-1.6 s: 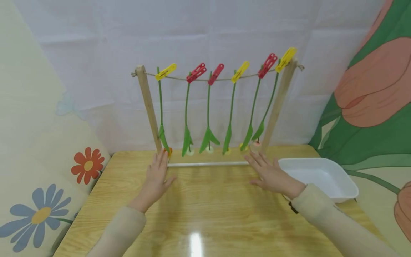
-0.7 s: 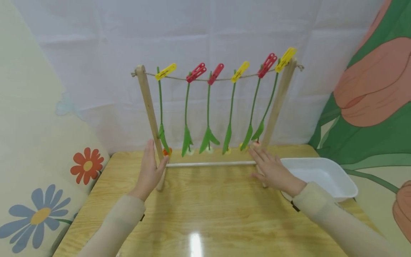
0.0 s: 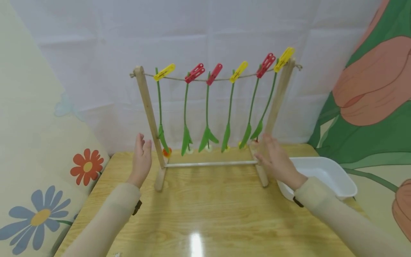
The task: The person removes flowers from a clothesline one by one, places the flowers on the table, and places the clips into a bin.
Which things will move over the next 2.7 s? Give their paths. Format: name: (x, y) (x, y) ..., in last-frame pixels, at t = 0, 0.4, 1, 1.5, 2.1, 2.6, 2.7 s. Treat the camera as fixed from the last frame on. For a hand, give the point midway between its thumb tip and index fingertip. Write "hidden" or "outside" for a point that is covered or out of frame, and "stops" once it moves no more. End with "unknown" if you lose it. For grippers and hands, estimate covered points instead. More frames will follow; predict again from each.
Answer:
left hand: (143, 135) (139, 132) (142, 123) (144, 115) (150, 111) stops
right hand: (264, 143) (272, 136) (280, 120) (281, 112) (277, 100) stops

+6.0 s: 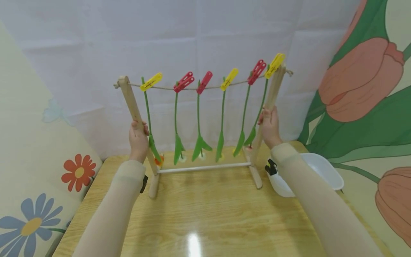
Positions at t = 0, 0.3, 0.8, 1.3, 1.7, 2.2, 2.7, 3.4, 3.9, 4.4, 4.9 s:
left hand: (139, 121) (139, 122) (139, 122) (139, 122) (139, 122) (139, 122) (139, 120) (129, 139) (131, 139) (135, 132) (142, 121)
right hand: (267, 106) (267, 106) (267, 106) (268, 107) (268, 107) (268, 107) (267, 109) (278, 108) (277, 113) (263, 107) (244, 98)

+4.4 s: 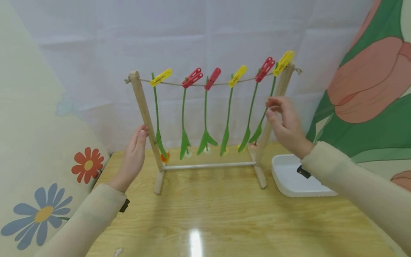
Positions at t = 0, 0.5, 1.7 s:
left hand: (144, 127) (151, 117) (159, 105)
right hand: (271, 105) (252, 95) (195, 69)

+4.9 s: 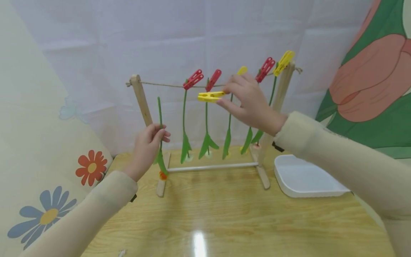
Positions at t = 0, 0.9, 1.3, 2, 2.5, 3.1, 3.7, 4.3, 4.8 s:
orange tulip: (161, 143) (174, 152) (179, 155) (189, 155) (191, 160) (193, 167) (196, 171) (197, 174) (200, 178)
yellow clothespin: (211, 96) (233, 111) (241, 116) (250, 121) (255, 123) (262, 128) (272, 134) (278, 138) (284, 142)
left hand: (166, 130) (181, 140) (189, 145) (198, 151) (203, 157) (211, 165) (214, 174) (217, 176) (219, 179)
right hand: (221, 98) (243, 111) (251, 117) (260, 123) (266, 125) (273, 131) (283, 138) (288, 142) (294, 146)

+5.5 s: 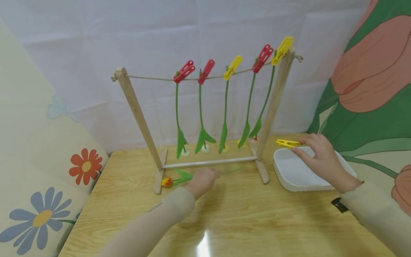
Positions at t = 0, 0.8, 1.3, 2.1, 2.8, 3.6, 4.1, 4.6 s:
orange tulip: (199, 176) (201, 181) (203, 185) (204, 187) (204, 189) (202, 194) (201, 195) (201, 197)
yellow clothespin: (288, 143) (291, 150) (292, 154) (291, 166) (290, 174) hidden hidden (294, 183)
left hand: (219, 178) (223, 183) (226, 188) (227, 191) (227, 195) (228, 195) (223, 192) (212, 177)
right hand: (296, 146) (301, 152) (300, 157) (298, 167) (295, 177) unknown

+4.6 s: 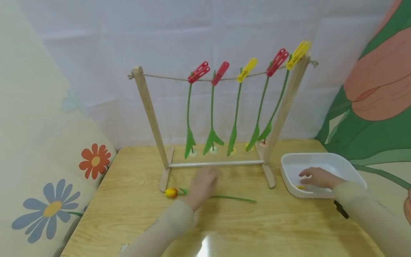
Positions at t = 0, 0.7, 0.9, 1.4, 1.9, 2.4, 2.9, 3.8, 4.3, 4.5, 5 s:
left hand: (219, 178) (206, 161) (200, 155) (193, 144) (191, 136) (188, 131) (190, 122) (189, 110) (193, 111) stops

